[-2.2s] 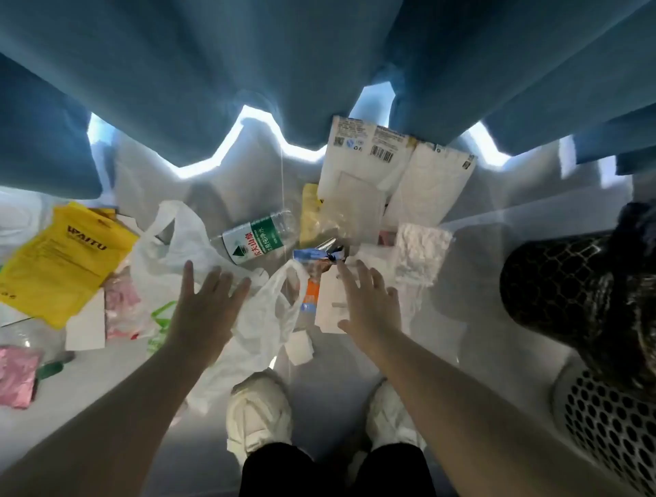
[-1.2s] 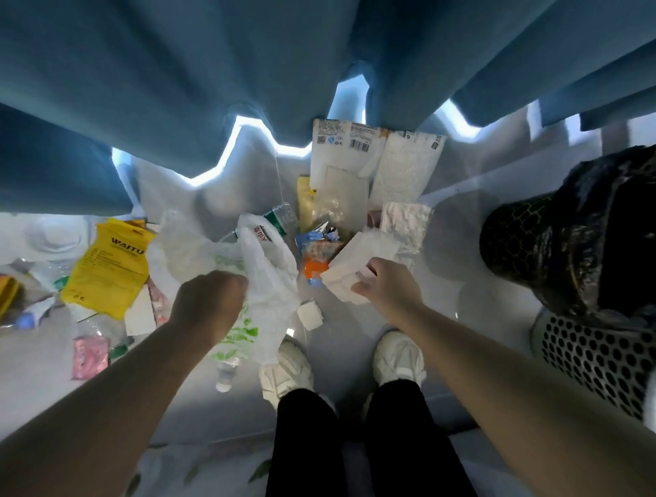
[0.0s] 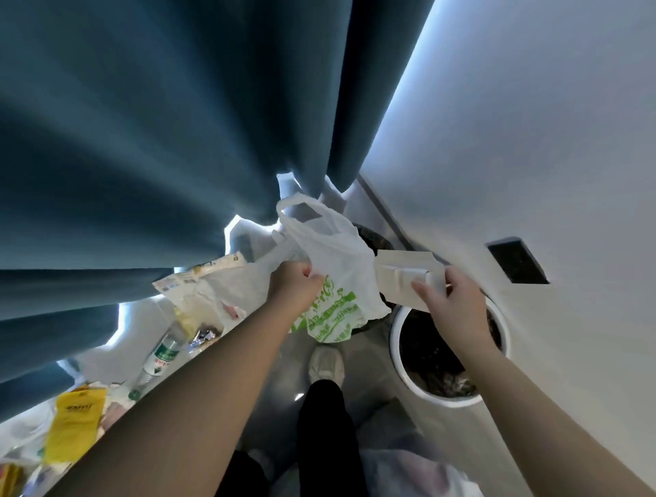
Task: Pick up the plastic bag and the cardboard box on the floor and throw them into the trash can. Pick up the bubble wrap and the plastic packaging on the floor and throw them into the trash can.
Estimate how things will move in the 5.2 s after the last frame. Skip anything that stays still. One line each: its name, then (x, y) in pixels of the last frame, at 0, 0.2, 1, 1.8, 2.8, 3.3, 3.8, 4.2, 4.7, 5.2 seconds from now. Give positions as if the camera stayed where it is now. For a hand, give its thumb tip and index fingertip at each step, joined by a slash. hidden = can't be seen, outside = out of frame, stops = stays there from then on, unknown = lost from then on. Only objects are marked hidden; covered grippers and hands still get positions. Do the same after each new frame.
white plastic bag with green print: (328, 272) (349, 267) (328, 276) stops
flat white cardboard box: (408, 279) (421, 278) (353, 274) (341, 274) (330, 275) hidden hidden hidden hidden hidden
clear bubble wrap pouch: (252, 305) (252, 305) (252, 305) (252, 305) (252, 305) (252, 305) (252, 305) (244, 309) (251, 312) (256, 327)
white card insert with two holes: (224, 342) (224, 342) (224, 342) (224, 342) (224, 342) (224, 342) (224, 342) (236, 347) (229, 351) (197, 374)
left hand: (318, 275)/(314, 287) (335, 267)/(334, 271) (307, 280)/(298, 256) (312, 269)/(307, 262) (277, 307)/(270, 291) (212, 384)/(200, 366) (225, 350)/(216, 343) (234, 345)/(222, 341) (227, 350)/(224, 356) (194, 370)/(188, 384)
right hand: (416, 280)/(429, 293) (428, 278)/(435, 285) (354, 270)/(362, 271) (349, 279)/(366, 261) (306, 310)/(309, 282) (246, 353)/(237, 329) (260, 318)/(268, 289) (266, 314)/(263, 317) (265, 315)/(268, 315) (261, 336)/(266, 337)

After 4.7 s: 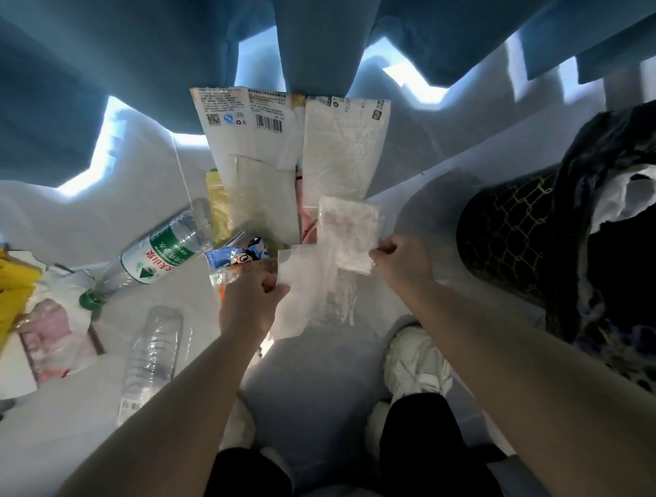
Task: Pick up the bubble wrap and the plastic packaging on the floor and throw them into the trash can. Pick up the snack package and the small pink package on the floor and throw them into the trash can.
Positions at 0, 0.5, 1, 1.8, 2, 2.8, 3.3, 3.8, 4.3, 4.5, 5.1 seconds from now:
clear bubble wrap pouch: (348, 234) (403, 270) outside outside (635, 241) (601, 226) hidden hidden hidden hidden hidden
white card insert with two holes: (299, 290) (258, 331) (580, 305) (645, 219) (624, 212) hidden hidden hidden hidden hidden hidden
clear and orange plastic wrapper: (221, 287) (221, 287) (221, 287) (221, 287) (221, 287) (221, 287) (221, 287) (267, 290) (249, 334) (263, 365) (593, 278)
small clear zip bag: (341, 297) (341, 297) (341, 297) (341, 297) (341, 297) (341, 297) (341, 297) (323, 294) (344, 303) (361, 308) outside
left hand: (286, 284)/(279, 295) (246, 315)/(227, 345) (563, 264)/(524, 308) outside/(639, 203) (529, 264)/(562, 219) (286, 352)/(278, 285) (259, 310)/(240, 261) (249, 301)/(241, 302) (220, 322)/(222, 291) (224, 338)/(229, 301) (509, 244)/(482, 216)
right hand: (371, 250)/(375, 251) (411, 293)/(417, 298) outside outside outside (364, 324)/(359, 263) (323, 304)/(320, 247) (336, 278)/(344, 268) (371, 306)/(399, 315) (395, 311)/(438, 324) outside

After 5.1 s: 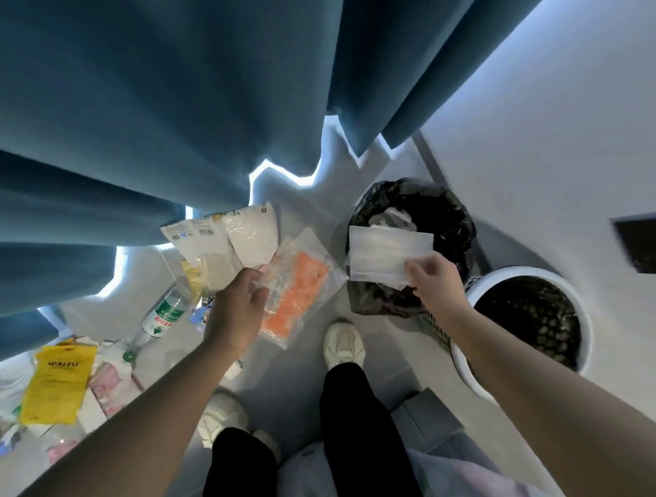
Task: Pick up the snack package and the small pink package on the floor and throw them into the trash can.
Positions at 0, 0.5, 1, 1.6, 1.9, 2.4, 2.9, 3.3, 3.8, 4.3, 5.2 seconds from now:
clear and orange plastic wrapper: (297, 289) (367, 258) (419, 252) (397, 250) (400, 246) (403, 240) stops
small clear zip bag: (387, 255) (396, 242) (381, 237) (381, 237) (381, 237) hidden hidden hidden hidden hidden hidden
blue cartoon snack packet: (202, 310) (202, 310) (202, 310) (202, 310) (202, 310) (202, 310) (202, 310) (225, 320) (207, 339) (206, 346) (211, 343)
salmon pink wrapper: (260, 272) (260, 272) (260, 272) (260, 272) (260, 272) (260, 272) (260, 272) (260, 272) (262, 272) (272, 289) (260, 305)
left hand: (264, 286)/(262, 276) (340, 256)/(335, 249) (392, 243)/(387, 238) (357, 258)/(366, 227) (351, 264)/(362, 230) (248, 335)/(243, 298) (219, 332)/(194, 309) (213, 315)/(196, 308) (196, 335)/(189, 338) (195, 340)/(189, 343) (200, 340)/(192, 343)
right hand: (407, 262)/(411, 273) (416, 249)/(417, 260) (435, 248)/(439, 246) (394, 272)/(390, 243) (379, 270)/(381, 247) (296, 302)/(293, 275) (268, 320)/(262, 296) (265, 317)/(262, 301) (261, 294)/(257, 289) (270, 305)/(274, 299) (254, 310)/(250, 304)

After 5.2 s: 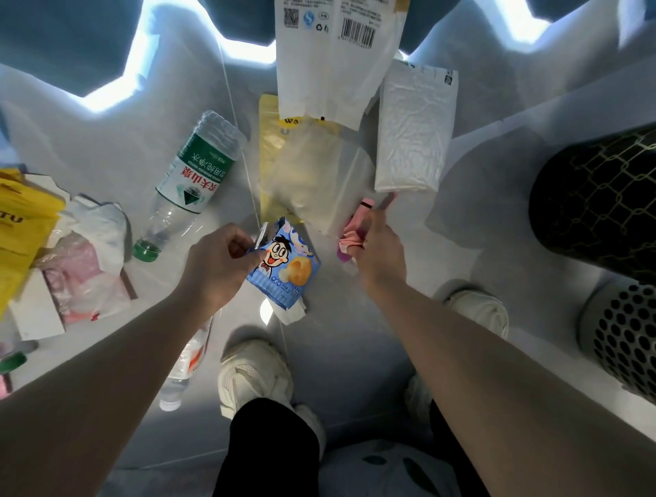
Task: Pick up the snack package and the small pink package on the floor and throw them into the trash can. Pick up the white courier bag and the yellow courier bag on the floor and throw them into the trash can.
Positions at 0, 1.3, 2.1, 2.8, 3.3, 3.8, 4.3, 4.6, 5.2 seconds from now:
blue cartoon snack packet: (283, 263) outside outside outside outside outside outside outside hidden
small magenta candy packet: (344, 251) outside hidden hidden hidden hidden hidden hidden hidden
salmon pink wrapper: (358, 225) outside outside outside outside hidden hidden hidden hidden
frosted translucent plastic bag: (320, 179) (320, 179) (320, 179) (320, 179) (320, 179) (320, 179) (338, 185) (389, 179) outside
white padded courier bag: (416, 128) (416, 128) (416, 128) (416, 128) (416, 128) (416, 128) (448, 152) (539, 156) outside
left hand: (263, 251)/(251, 253) outside outside outside (443, 255)/(410, 195) (338, 210)/(302, 188) (317, 203)/(309, 222) (372, 210)/(354, 244) outside
right hand: (355, 232)/(350, 219) outside outside outside (571, 198)/(566, 132) (415, 171)/(449, 160) (441, 196)/(447, 203) (534, 226)/(530, 228) outside

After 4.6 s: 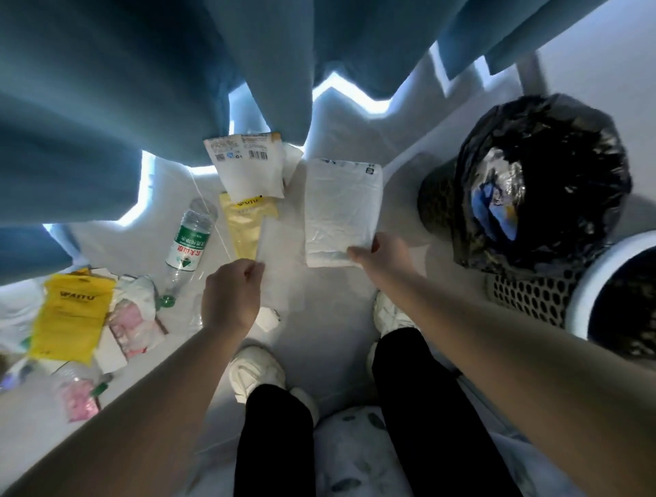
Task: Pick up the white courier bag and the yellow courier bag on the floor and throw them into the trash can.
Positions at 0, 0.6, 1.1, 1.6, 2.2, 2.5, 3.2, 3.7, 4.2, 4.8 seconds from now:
frosted translucent plastic bag: (266, 242) (515, 179) (553, 178) (507, 177) hidden hidden hidden hidden hidden hidden
white padded courier bag: (341, 212) (641, 174) outside (551, 188) (491, 204) (505, 202) stops
white bag with barcode: (247, 165) (247, 165) (247, 165) (247, 165) (247, 165) (247, 165) (247, 165) (248, 169) (299, 233) (479, 188)
small pale yellow WAITU bag: (248, 222) (248, 222) (248, 222) (248, 222) (248, 222) (248, 222) (248, 222) (257, 230) (257, 276) (343, 209)
left hand: (259, 259)/(260, 276) (490, 167)/(471, 199) (575, 213)/(549, 190) (485, 214)/(483, 172) (449, 219)/(468, 181) (399, 244)/(411, 199) (256, 260)/(230, 237) (245, 250)/(226, 247) (240, 301)/(235, 306) (337, 240)/(327, 246)
right hand: (351, 246)/(357, 245) (628, 227)/(621, 228) (654, 244)/outside (547, 226)/(551, 232) (479, 235)/(476, 195) (484, 217)/(500, 173) (285, 210)/(295, 177) (266, 179)/(273, 176) (318, 244)/(325, 235) (496, 212)/(497, 209)

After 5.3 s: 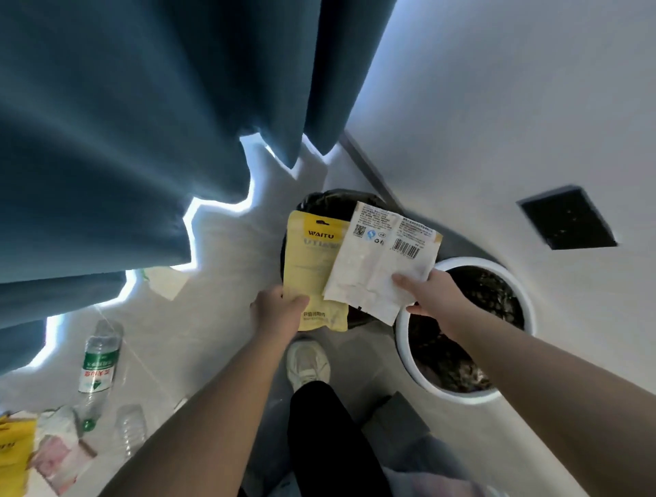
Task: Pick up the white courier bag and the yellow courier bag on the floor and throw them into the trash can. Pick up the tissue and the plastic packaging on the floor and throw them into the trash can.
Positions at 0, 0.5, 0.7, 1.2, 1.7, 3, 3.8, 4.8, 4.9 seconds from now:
white bag with barcode: (381, 262) (366, 255) (337, 258) (338, 253) (333, 255) hidden hidden hidden hidden
small pale yellow WAITU bag: (315, 271) (325, 291) (325, 291) (325, 291) (325, 291) hidden hidden hidden hidden
white and green plastic wrapper: (166, 281) (166, 281) (166, 281) (166, 281) (166, 281) (166, 281) (162, 324) (139, 390) (136, 388)
small folded white tissue: (183, 409) (183, 409) (183, 409) (183, 409) (183, 409) (183, 409) (133, 431) (58, 450) (51, 462)
crumpled white tissue: (58, 423) (58, 423) (58, 423) (58, 423) (58, 423) (58, 423) (58, 423) (59, 429) (60, 445)
left hand: (305, 295)/(302, 298) (303, 267)/(280, 249) (297, 267)/(285, 258) (294, 270)/(285, 272) (286, 284)/(271, 282) (193, 412)/(174, 403) (142, 428)/(143, 425) (66, 446)/(68, 447) (61, 457)/(64, 458)
right hand: (395, 275)/(399, 273) (379, 263)/(383, 262) (350, 264)/(356, 268) (346, 292)/(333, 264) (324, 280)/(330, 259) (191, 319)/(177, 298) (186, 334)/(184, 321) (167, 395)/(166, 382) (165, 393)/(163, 379)

